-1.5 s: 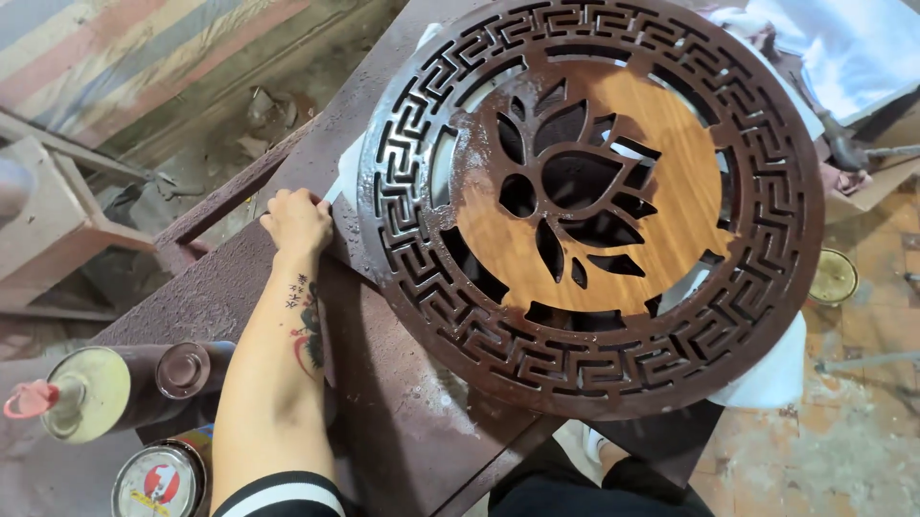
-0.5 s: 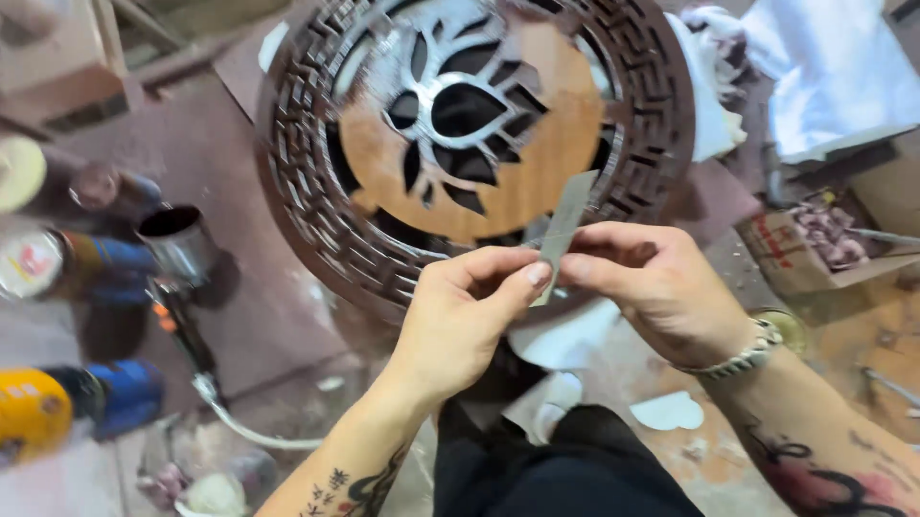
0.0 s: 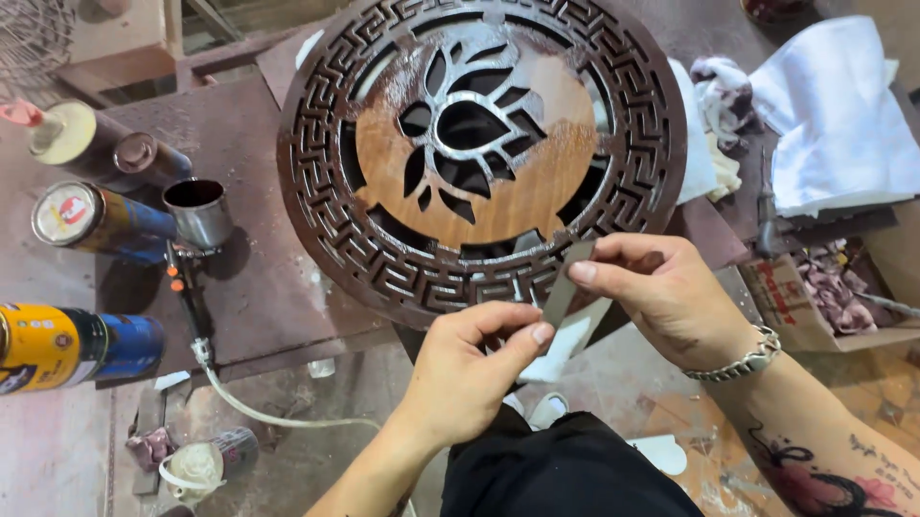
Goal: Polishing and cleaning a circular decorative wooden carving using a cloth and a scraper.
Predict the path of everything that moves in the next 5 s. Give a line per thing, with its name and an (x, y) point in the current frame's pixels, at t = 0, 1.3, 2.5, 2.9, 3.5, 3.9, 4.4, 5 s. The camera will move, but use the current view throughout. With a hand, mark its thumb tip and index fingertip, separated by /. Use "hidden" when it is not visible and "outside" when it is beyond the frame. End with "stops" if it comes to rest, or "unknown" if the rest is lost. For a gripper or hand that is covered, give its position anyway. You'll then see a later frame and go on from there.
flat metal scraper blade: (566, 284) (749, 181) (832, 101) (839, 149) (802, 86) (820, 78) (834, 155) (588, 168)
purple-stained white rag: (723, 95) (715, 102) (747, 154) (744, 139) (790, 112) (767, 126) (758, 114) (745, 104)
left hand: (539, 339)/(544, 327) (754, 216)/(752, 216) (830, 123)/(809, 141) (828, 160)/(811, 181) (783, 104)/(812, 107) (820, 113)/(816, 127) (829, 198)/(824, 204) (591, 203)/(585, 182)
right hand: (586, 275)/(576, 277) (781, 125)/(768, 111) (803, 135)/(784, 139) (812, 94)/(805, 111) (833, 57)/(825, 75) (816, 86)/(803, 98) (797, 69)/(788, 86) (747, 77)/(758, 95)

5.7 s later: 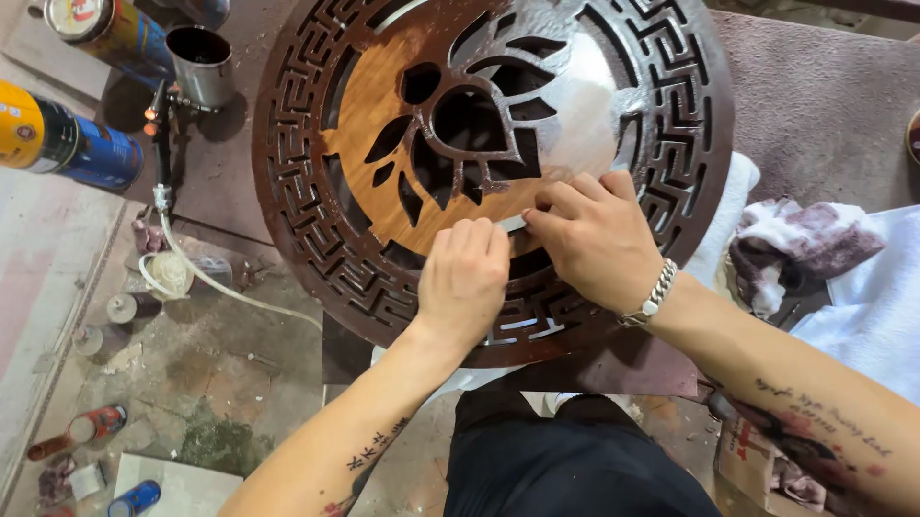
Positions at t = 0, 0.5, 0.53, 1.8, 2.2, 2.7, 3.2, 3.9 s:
flat metal scraper blade: (512, 224) (506, 223) (506, 223) (381, 232) (247, 295) (189, 256) (222, 232) (314, 202)
round wooden lotus carving: (486, 126) (486, 126) (486, 126) (498, 149) (508, 179) (505, 157) (533, 148) (525, 183)
square brown turntable board: (640, 366) (640, 366) (640, 366) (640, 366) (640, 366) (400, 336) (443, 349) (493, 414)
left hand: (492, 239)/(495, 240) (488, 244)/(491, 239) (488, 244)/(491, 240) (367, 265)/(369, 246) (241, 323)/(237, 303) (181, 283)/(189, 270) (201, 241)/(214, 235) (292, 212)/(307, 202)
right hand: (532, 215)/(529, 216) (533, 211)/(523, 212) (534, 211)/(524, 212) (514, 345)/(507, 322) (440, 397)/(432, 380) (346, 416)/(327, 387) (373, 410)/(384, 376) (695, 372)/(690, 394)

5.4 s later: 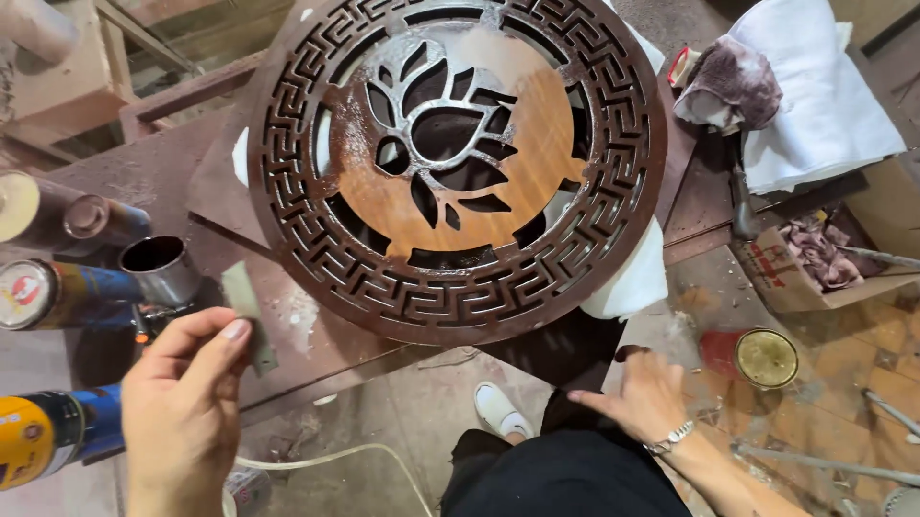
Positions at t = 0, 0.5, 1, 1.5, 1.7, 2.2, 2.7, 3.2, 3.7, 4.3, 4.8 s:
flat metal scraper blade: (247, 313) (332, 268) (453, 123) (502, 64) (502, 66) (480, 74) (485, 75) (485, 76) (488, 82) (490, 86) (491, 89)
square brown turntable board: (563, 356) (604, 325) (647, 275) (661, 194) stops
left hand: (230, 337)/(231, 318) (321, 287)/(317, 246) (432, 139)/(438, 127) (480, 67)/(489, 69) (490, 62)/(495, 69) (456, 72)/(464, 76) (466, 74)/(468, 78) (466, 79)/(469, 79) (469, 82)/(472, 79) (475, 82)/(475, 82) (463, 96)/(473, 86)
right hand: (575, 397)/(629, 378) (617, 366)/(661, 353) (670, 308)/(707, 299) (567, 64)/(564, 38) (519, 68)/(514, 64) (502, 67)/(495, 70) (503, 72)/(495, 67) (503, 70)/(494, 70) (503, 80)/(498, 71) (503, 83)/(500, 79) (507, 88)/(503, 83)

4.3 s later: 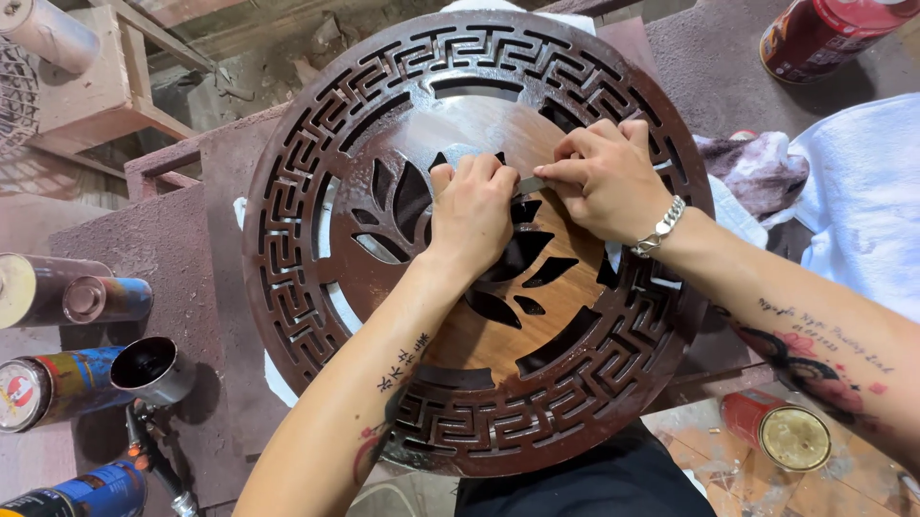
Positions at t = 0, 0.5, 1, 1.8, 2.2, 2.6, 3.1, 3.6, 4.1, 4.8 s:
flat metal scraper blade: (529, 185) (530, 187) (535, 177) (545, 211) (556, 235) (562, 240) (551, 258) (528, 264) (514, 292) (461, 283)
round wooden lotus carving: (477, 237) (477, 237) (477, 237) (477, 237) (477, 258) (478, 260) (481, 257) (482, 258) (482, 255) (485, 248)
left hand: (513, 184)/(513, 184) (499, 193)/(511, 185) (498, 178)/(514, 173) (529, 215)/(526, 210) (526, 229)/(525, 221) (522, 238)/(526, 220) (516, 246)/(519, 233) (490, 258)/(502, 241) (481, 285)/(492, 264) (435, 312)/(444, 293)
right hand: (544, 180)/(542, 175) (548, 184)/(544, 178) (552, 173)/(554, 166) (573, 202)/(556, 197) (562, 192)/(545, 171) (556, 191)/(543, 167) (556, 182)/(548, 160) (556, 184)/(550, 163) (557, 186)/(551, 163) (569, 174)/(550, 155)

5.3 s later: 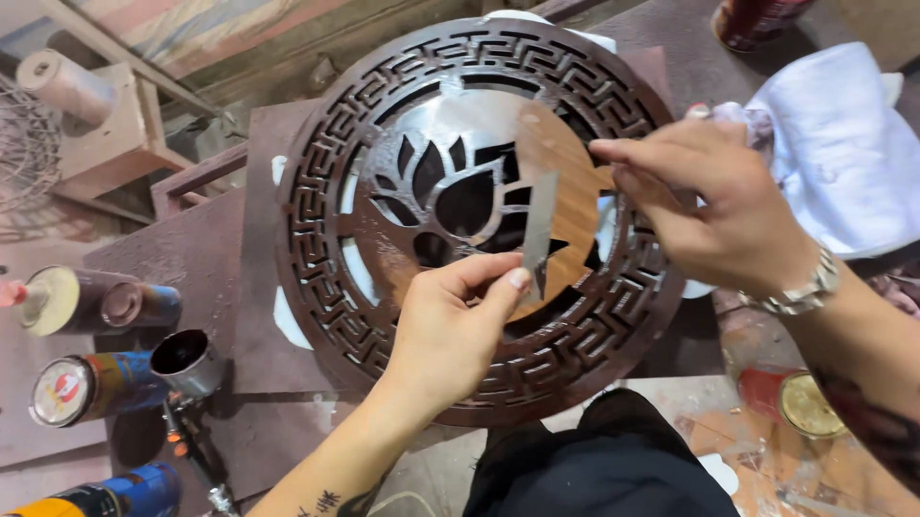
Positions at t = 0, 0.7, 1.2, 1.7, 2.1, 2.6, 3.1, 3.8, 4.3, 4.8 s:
flat metal scraper blade: (539, 230) (820, 286) (845, 254) (880, 215) (860, 229) (846, 246) (871, 221) (851, 212) (829, 220) (826, 228)
purple-stained white rag: (740, 126) (740, 126) (749, 166) (806, 235) (796, 236) (791, 231) (780, 232) (793, 239) (782, 235) (777, 234)
left hand: (515, 285)/(523, 269) (848, 353)/(822, 333) (856, 307)/(863, 320) (883, 255)/(861, 272) (859, 267)/(837, 275) (854, 278)/(831, 289) (867, 268)/(851, 279) (860, 260)/(845, 273) (830, 261)/(813, 274) (835, 279)/(817, 293)
right hand: (621, 183)/(597, 154) (836, 223)/(827, 228) (809, 158)/(804, 160) (901, 237)/(889, 229) (843, 264)/(829, 262) (823, 256)/(816, 260) (834, 254)/(817, 255) (842, 273)/(853, 253) (826, 257)/(820, 254) (806, 276)/(813, 279)

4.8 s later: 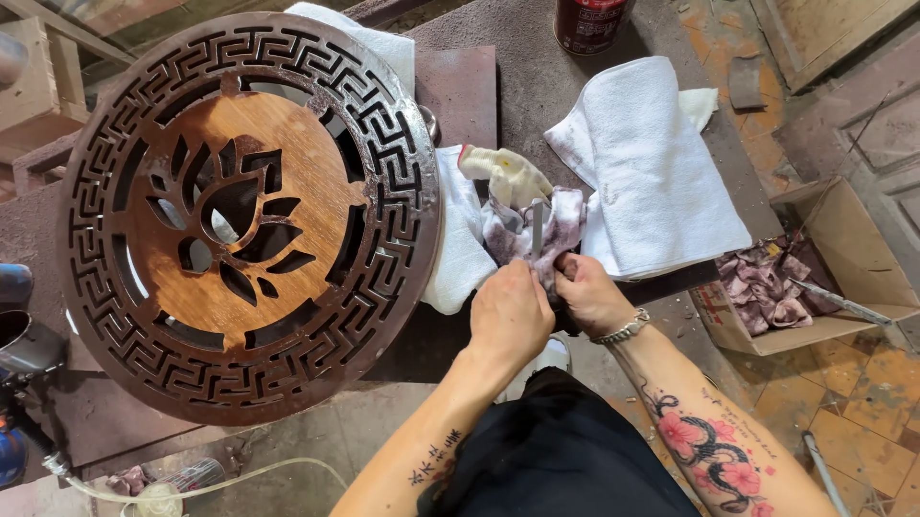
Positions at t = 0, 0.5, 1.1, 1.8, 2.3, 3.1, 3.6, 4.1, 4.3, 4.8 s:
flat metal scraper blade: (536, 230) (530, 241) (533, 260) (360, 292) (338, 321) (316, 342) (245, 356) (182, 313) (129, 283) (193, 147)
purple-stained white rag: (538, 233) (550, 234) (537, 233) (521, 104) (512, 161) (512, 161) (512, 161) (512, 161) (512, 161) hidden
round wooden lotus carving: (244, 213) (244, 213) (244, 213) (244, 213) (244, 213) (244, 213) (244, 213) (244, 213) (244, 213) (288, 229)
left hand: (533, 277)/(531, 288) (517, 276)/(518, 289) (529, 281)/(531, 294) (366, 362)/(383, 358) (350, 391)/(367, 384) (317, 422)/(326, 404) (211, 428)/(230, 383) (141, 344)/(155, 326) (112, 302)/(123, 288) (171, 148)/(183, 150)
right hand: (536, 272)/(539, 275) (570, 245)/(567, 248) (538, 249)/(546, 226) (523, 60)/(473, 51) (574, 128)/(490, 195) (438, 270)/(432, 282) (278, 341)/(275, 340) (226, 327)/(221, 308) (328, 220)/(330, 199) (332, 178)/(318, 142)

